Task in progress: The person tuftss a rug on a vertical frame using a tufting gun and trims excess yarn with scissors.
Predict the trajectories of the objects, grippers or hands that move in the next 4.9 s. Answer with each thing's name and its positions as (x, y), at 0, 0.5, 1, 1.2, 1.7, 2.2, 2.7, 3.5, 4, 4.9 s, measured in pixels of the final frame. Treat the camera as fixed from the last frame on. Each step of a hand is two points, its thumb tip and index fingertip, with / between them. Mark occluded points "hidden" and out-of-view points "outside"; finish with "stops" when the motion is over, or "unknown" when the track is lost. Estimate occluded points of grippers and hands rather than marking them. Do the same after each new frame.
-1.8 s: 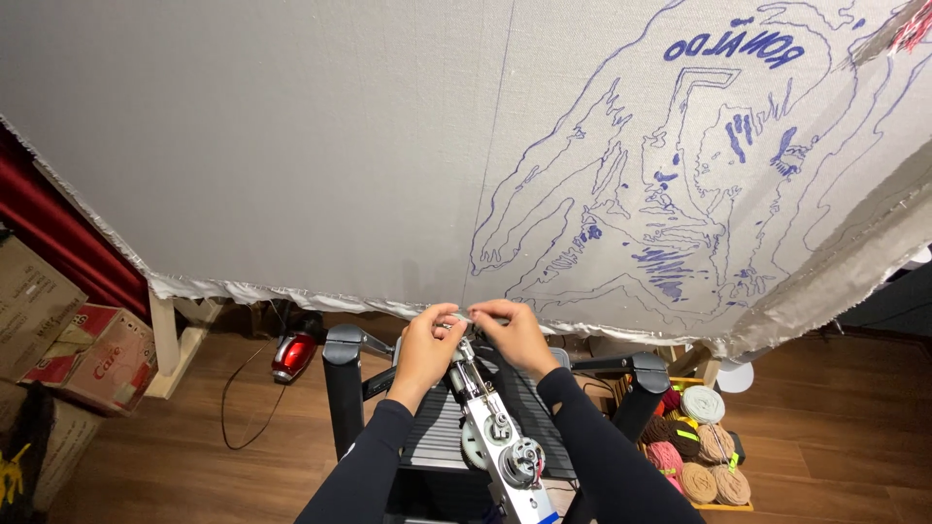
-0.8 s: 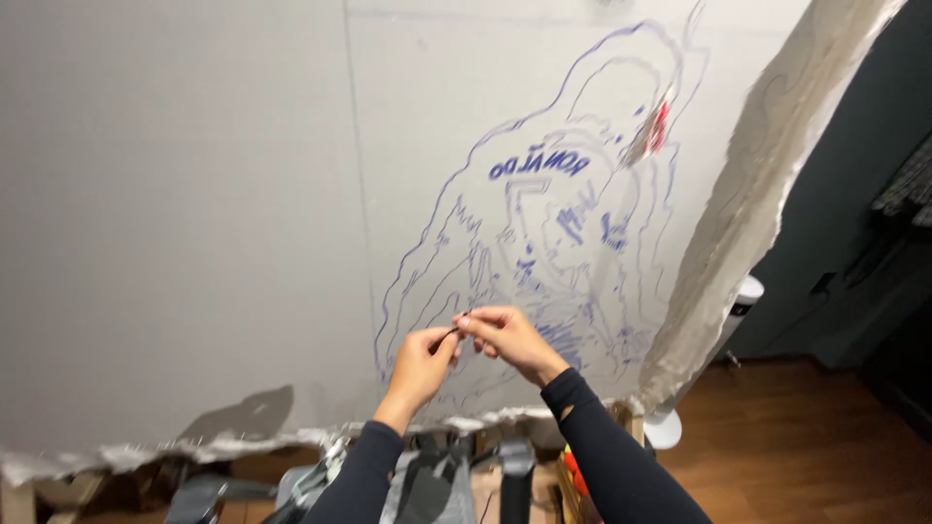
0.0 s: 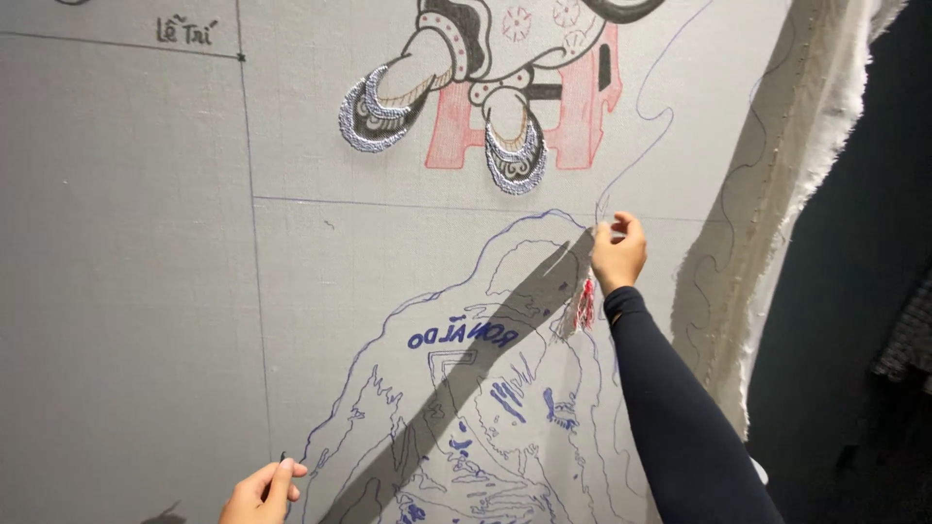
black yarn strand: (278, 466) (205, 486) outside outside outside outside outside outside outside outside
wire threader with red and white tassel: (585, 300) (544, 238) hidden hidden hidden hidden hidden hidden hidden hidden
left hand: (287, 461)/(300, 473) (225, 472)/(243, 473) outside outside outside outside outside outside outside outside
right hand: (603, 223)/(615, 216) (482, 210)/(486, 207) outside outside outside outside outside outside outside outside

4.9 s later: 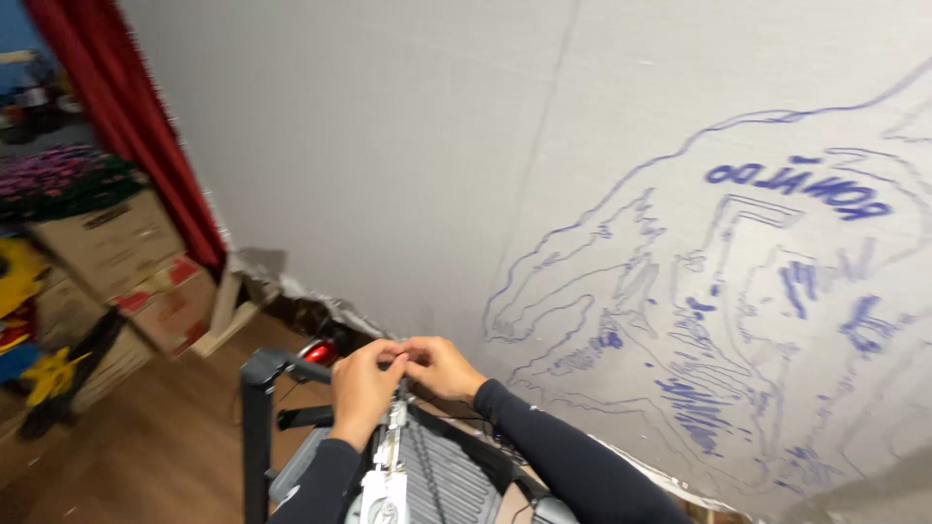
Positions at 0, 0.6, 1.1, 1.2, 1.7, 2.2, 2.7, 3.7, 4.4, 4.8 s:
black yarn strand: (428, 466) (421, 456) (435, 467) (435, 469) (440, 473) (443, 473) (448, 471) (452, 452) (450, 451) (482, 357)
left hand: (405, 355)/(399, 350) (402, 353)/(398, 345) (386, 357)/(390, 346) (388, 357)/(391, 344) (397, 358)/(403, 347) (406, 361)/(409, 357) (403, 358)/(410, 354) (414, 353)/(418, 341) (420, 362)/(424, 350) (467, 362)/(464, 349)
right hand: (402, 362)/(391, 353) (410, 359)/(405, 353) (421, 353)/(419, 350) (420, 355)/(418, 353) (419, 361)/(415, 361) (418, 373)/(414, 368) (417, 375)/(412, 369) (425, 365)/(414, 368) (486, 383)/(485, 381) (503, 366)/(498, 370)

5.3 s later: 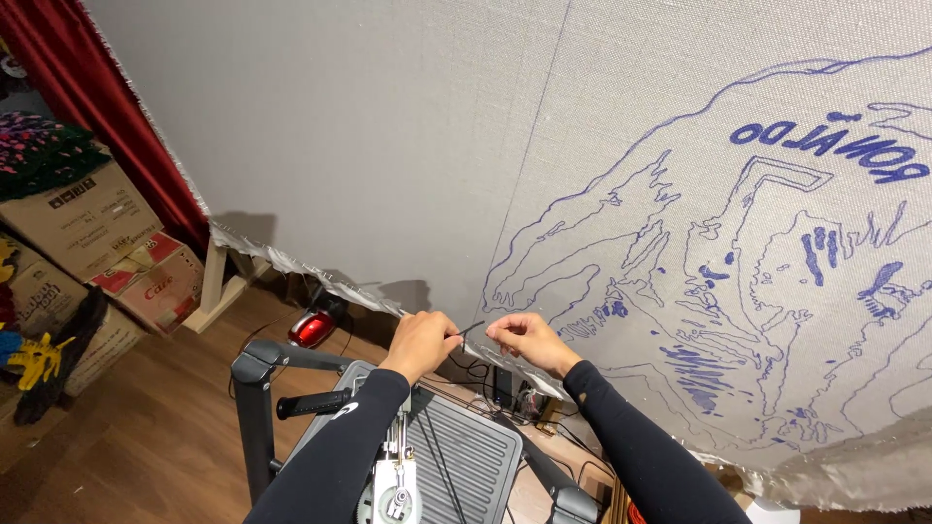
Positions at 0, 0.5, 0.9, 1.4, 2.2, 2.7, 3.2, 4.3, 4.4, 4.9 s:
silver and blue tufting gun: (395, 477) (395, 477) (395, 477) hidden hidden hidden hidden (447, 499) (445, 499) outside
black yarn strand: (469, 329) (449, 334) hidden hidden hidden hidden hidden (488, 454) (488, 454) (515, 313)
wire threader with red and white tassel: hidden (553, 388) (635, 340) (743, 331) (922, 325) outside stops
left hand: (461, 340)/(455, 334) (454, 340)/(446, 328) (513, 335)/(507, 326) (602, 335)/(596, 330) outside (899, 240)/(889, 244) (670, 290)/(670, 287) (393, 397)/(387, 380) (395, 401)/(384, 383) (535, 390)/(534, 380)
right hand: (491, 332)/(487, 337) (561, 310)/(559, 308) (727, 277)/(729, 278) (909, 277)/(905, 275) outside outside (765, 355)/(754, 326) outside outside outside

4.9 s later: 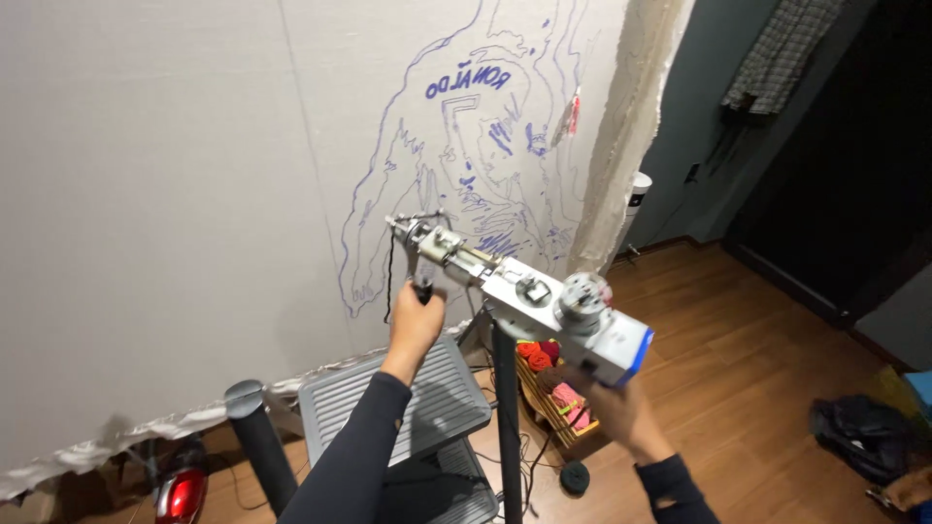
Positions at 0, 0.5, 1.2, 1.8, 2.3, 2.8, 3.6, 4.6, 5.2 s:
silver and blue tufting gun: (532, 298) (614, 181) (612, 119) (610, 93) (468, 39) (525, 105) (529, 110) (555, 87) (548, 5)
black yarn strand: (390, 269) (471, 169) (469, 132) (534, 171) (559, 182) (428, 80) (474, 169) (413, 82) (457, 80)
left hand: (438, 290)/(433, 290) (525, 188)/(532, 188) (524, 130)/(535, 131) (526, 89)/(534, 101) (433, 42)/(436, 53) (475, 94)/(480, 104) (475, 96)/(479, 107) (483, 70)/(489, 86) (457, 4)/(468, 21)
right hand: (575, 380)/(567, 362) (647, 236)/(648, 242) (662, 151)/(651, 164) (563, 260)/(572, 268) (881, 288)/(893, 303) outside (609, 131)/(590, 127) (597, 92)/(595, 119) outside/(577, 59)

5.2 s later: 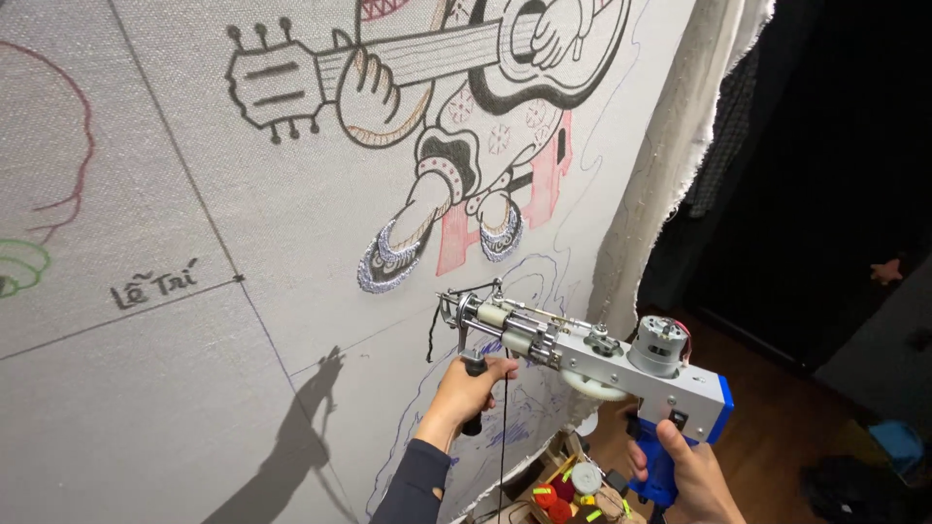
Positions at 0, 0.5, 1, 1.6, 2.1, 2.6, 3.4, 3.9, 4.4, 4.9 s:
silver and blue tufting gun: (594, 364) (589, 367) (591, 331) (588, 308) (584, 308) (582, 312) (580, 324) (571, 326) (569, 335) (568, 337)
black yarn strand: (505, 415) (486, 430) (500, 409) (506, 398) (501, 401) (499, 403) (502, 395) (492, 393) (489, 397) (489, 400)
left hand: (503, 366)/(512, 369) (502, 373)/(504, 377) (499, 344)/(510, 343) (504, 345)/(508, 346) (500, 341)/(506, 343) (500, 350)/(500, 356) (495, 327)/(500, 331) (497, 329)/(493, 332) (485, 328)/(486, 329) (487, 330)/(486, 334)
right hand: (661, 421)/(633, 422) (654, 429)/(626, 432) (669, 385)/(625, 391) (668, 347)/(627, 361) (661, 346)/(622, 362) (657, 347)/(619, 363) (650, 364)/(613, 375) (641, 364)/(601, 373) (643, 380)/(592, 385) (645, 380)/(598, 378)

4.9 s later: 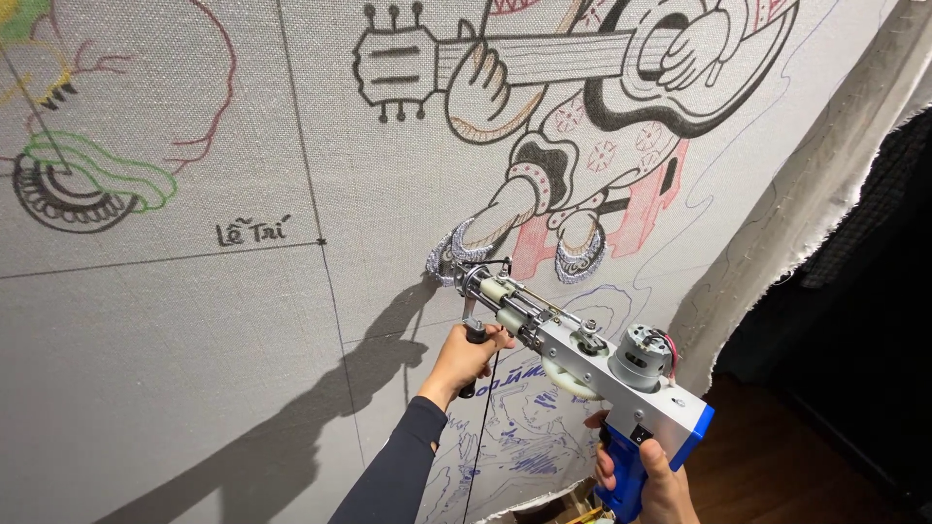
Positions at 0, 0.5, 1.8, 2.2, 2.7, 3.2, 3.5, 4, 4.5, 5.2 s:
silver and blue tufting gun: (585, 367) (588, 365) (597, 366) (599, 367) (603, 379) (597, 391) (602, 387) (623, 356) (616, 350) (613, 355)
black yarn strand: (488, 403) (489, 406) (499, 403) (506, 401) (515, 418) (516, 439) (517, 427) (530, 391) (521, 390) (515, 394)
left hand: (506, 334)/(504, 338) (508, 335)/(508, 338) (519, 337)/(519, 344) (522, 336)/(524, 343) (527, 352)/(529, 359) (523, 373)/(525, 379) (527, 365)/(527, 371) (543, 327)/(535, 342) (536, 325)/(529, 342) (533, 330)/(527, 343)
right hand: (653, 436)/(605, 418) (650, 434)/(603, 423) (666, 440)/(613, 422) (677, 442)/(624, 415) (686, 454)/(626, 432) (680, 458)/(646, 406) (682, 449)/(639, 409) (695, 420)/(620, 414) (687, 408)/(613, 410) (688, 413)/(610, 415)

